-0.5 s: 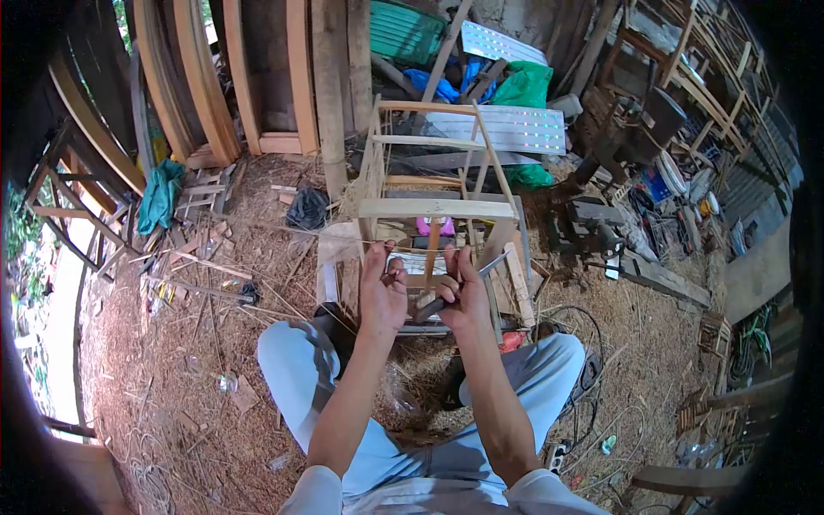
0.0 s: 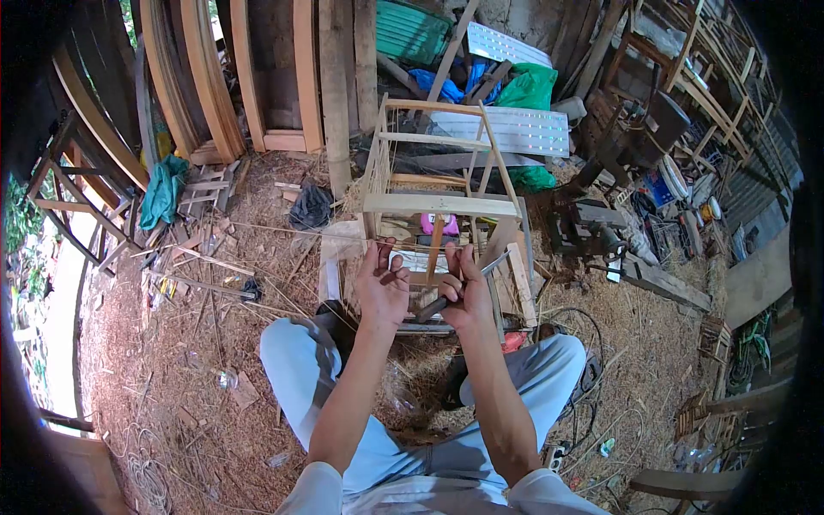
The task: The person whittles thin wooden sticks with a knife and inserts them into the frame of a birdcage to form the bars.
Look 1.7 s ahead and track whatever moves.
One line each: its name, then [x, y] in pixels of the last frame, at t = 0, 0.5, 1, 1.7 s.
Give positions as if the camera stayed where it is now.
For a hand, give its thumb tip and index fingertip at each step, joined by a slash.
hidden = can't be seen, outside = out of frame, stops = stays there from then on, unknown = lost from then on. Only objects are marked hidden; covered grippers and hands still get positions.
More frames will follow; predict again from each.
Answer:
knife with dark handle: [461, 286] [463, 285] [465, 283] [507, 322]
thin wooden stick: [366, 241] [357, 239] [359, 237] [413, 286]
left hand: [368, 240]/[381, 238] [368, 239]/[379, 237] [371, 239]/[380, 236] [387, 274]/[385, 271]
right hand: [473, 243]/[459, 246] [473, 243]/[463, 249] [477, 243]/[464, 245] [490, 297]/[493, 284]

